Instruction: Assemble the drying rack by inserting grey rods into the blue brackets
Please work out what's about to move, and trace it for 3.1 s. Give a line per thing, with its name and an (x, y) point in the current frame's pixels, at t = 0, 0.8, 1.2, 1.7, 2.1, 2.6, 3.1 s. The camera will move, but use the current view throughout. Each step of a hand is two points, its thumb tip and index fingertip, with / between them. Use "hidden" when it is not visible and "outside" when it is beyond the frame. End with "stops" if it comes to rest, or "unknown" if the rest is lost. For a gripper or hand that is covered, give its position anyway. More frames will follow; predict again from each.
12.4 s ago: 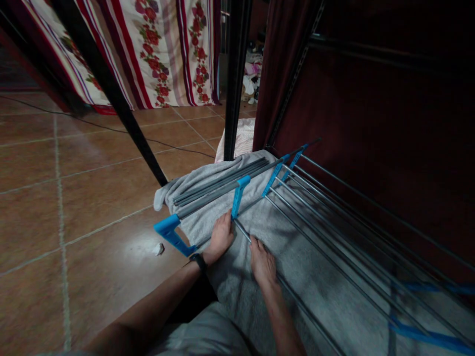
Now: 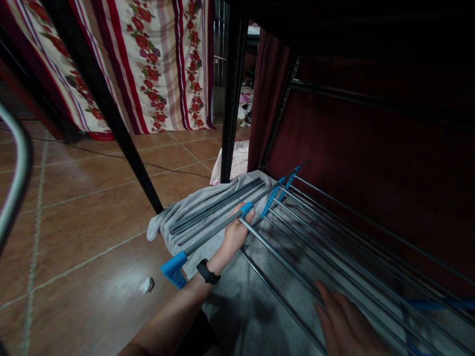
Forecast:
grey metal rod: (301, 279) (302, 290) (302, 288) (303, 286) (303, 287) (304, 289) (302, 285)
right hand: (309, 310)/(305, 281) (248, 226)/(248, 220) (251, 227)/(247, 217) (252, 227)/(248, 216) (252, 226)/(248, 217) (254, 227)/(253, 224) (250, 225)/(251, 224)

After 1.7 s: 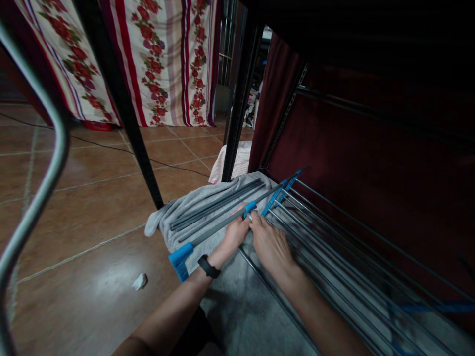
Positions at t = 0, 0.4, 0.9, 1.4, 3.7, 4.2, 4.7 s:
grey metal rod: (304, 285) (304, 285) (305, 287) (303, 281) (358, 307) (350, 306) (365, 325)
drying rack frame with blue brackets: (327, 262) (326, 262) (328, 264) (325, 263) hidden hidden (331, 273)
right hand: (257, 226)/(252, 215) (257, 225)/(252, 216) (259, 226)/(257, 224) (254, 224)/(255, 223) (309, 279)/(313, 272) (326, 300)/(333, 303) (334, 307)/(335, 311)

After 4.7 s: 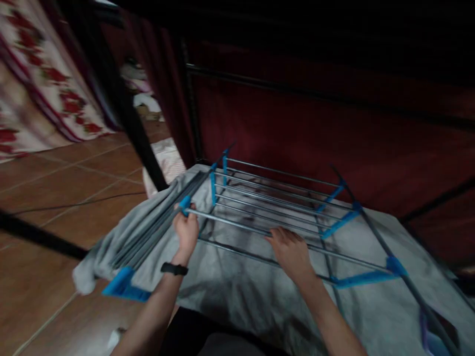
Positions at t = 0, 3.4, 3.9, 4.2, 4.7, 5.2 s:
grey metal rod: (278, 237) (267, 238) stops
grey metal rod: hidden (252, 305) (245, 293) (241, 285) (270, 285) (260, 281)
right hand: (268, 239)/(272, 240) (275, 299)/(268, 295) (287, 283)/(281, 286) (287, 283)/(281, 288) (269, 296)/(267, 284) (261, 290)/(259, 279)

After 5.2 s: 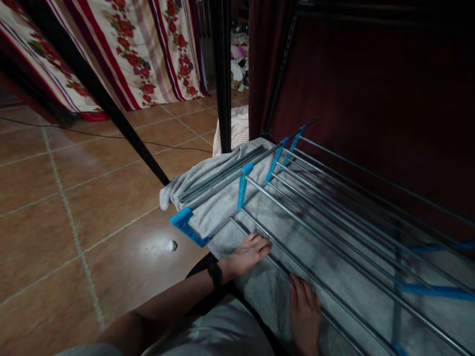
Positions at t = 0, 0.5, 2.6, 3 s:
grey metal rod: (292, 282) (299, 277) (304, 269) (304, 269)
left hand: (264, 256)/(272, 252) (236, 221)/(232, 209) (241, 207)/(240, 198) (239, 208)/(238, 194)
right hand: (291, 290)/(290, 278) (302, 291)/(300, 276) unknown

